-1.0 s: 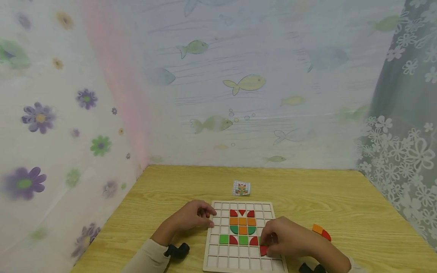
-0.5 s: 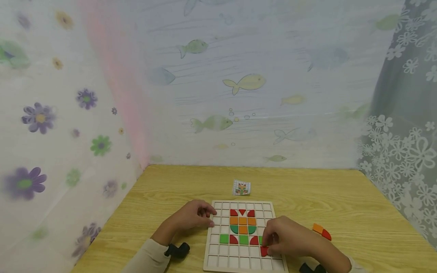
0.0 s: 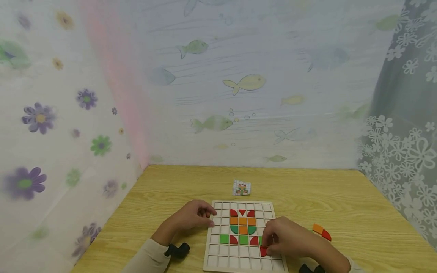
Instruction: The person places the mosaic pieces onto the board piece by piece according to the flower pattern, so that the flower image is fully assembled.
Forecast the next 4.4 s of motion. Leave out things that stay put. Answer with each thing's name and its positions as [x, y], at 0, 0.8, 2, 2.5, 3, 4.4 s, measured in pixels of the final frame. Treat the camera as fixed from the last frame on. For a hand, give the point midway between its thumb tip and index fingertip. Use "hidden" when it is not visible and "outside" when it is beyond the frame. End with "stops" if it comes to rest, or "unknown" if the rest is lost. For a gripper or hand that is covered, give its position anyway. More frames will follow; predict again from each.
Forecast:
orange square mosaic piece: hidden hidden [286, 244] [285, 242] [272, 242] [255, 250]
right hand: [262, 250] [275, 238] [282, 245] [280, 243] [268, 244] [249, 252]

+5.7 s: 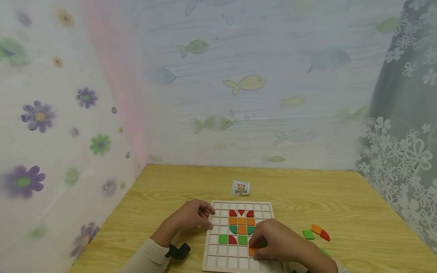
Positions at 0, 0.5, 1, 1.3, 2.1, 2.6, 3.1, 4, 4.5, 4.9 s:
green square mosaic piece: [309, 234] [309, 234] [309, 234] [309, 234] [309, 234] [308, 234] [308, 234] [288, 228] [277, 229] [266, 233]
right hand: [248, 253] [258, 242] [277, 230] [286, 227] [301, 230] [303, 234] [302, 233] [282, 228] [271, 229] [261, 233]

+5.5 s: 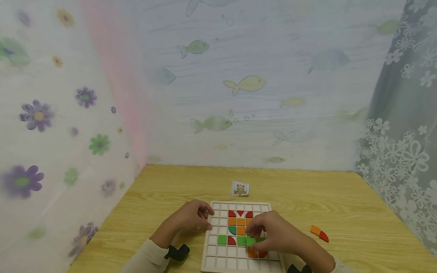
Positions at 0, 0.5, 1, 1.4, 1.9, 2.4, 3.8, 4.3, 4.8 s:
green square mosaic piece: [251, 242] [244, 246] [243, 249] stops
right hand: [245, 242] [239, 246] [237, 250] [237, 251] [237, 252] [236, 252] [277, 231] [294, 230] [306, 228]

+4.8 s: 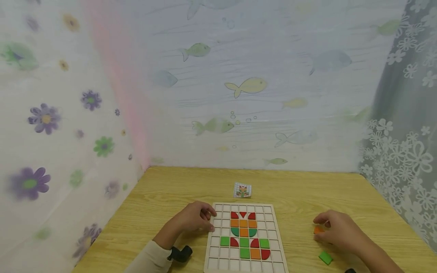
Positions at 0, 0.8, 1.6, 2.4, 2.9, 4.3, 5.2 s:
orange square mosaic piece: [319, 231] [317, 231] [297, 225] [271, 228] [256, 231] [235, 251] [234, 252]
right hand: [309, 230] [310, 231] [291, 228] [266, 231] [251, 233] [230, 253] [229, 255]

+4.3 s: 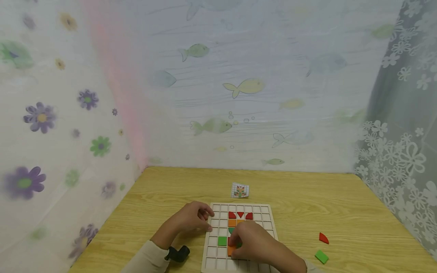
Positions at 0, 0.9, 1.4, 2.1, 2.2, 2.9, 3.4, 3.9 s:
right hand: [227, 253] [227, 254] [228, 253] [253, 238] [259, 236] [294, 228] [314, 227] [316, 234]

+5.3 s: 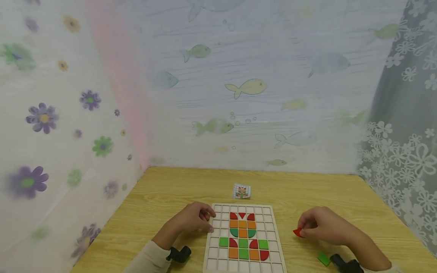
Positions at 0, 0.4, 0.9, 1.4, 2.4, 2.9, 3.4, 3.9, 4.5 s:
red quarter-circle mosaic piece: [298, 233] [288, 232] [273, 230] [261, 230] [230, 243] [225, 247] [223, 251] stops
right hand: [296, 232] [284, 232] [269, 229] [258, 229] [228, 243] [223, 247] stops

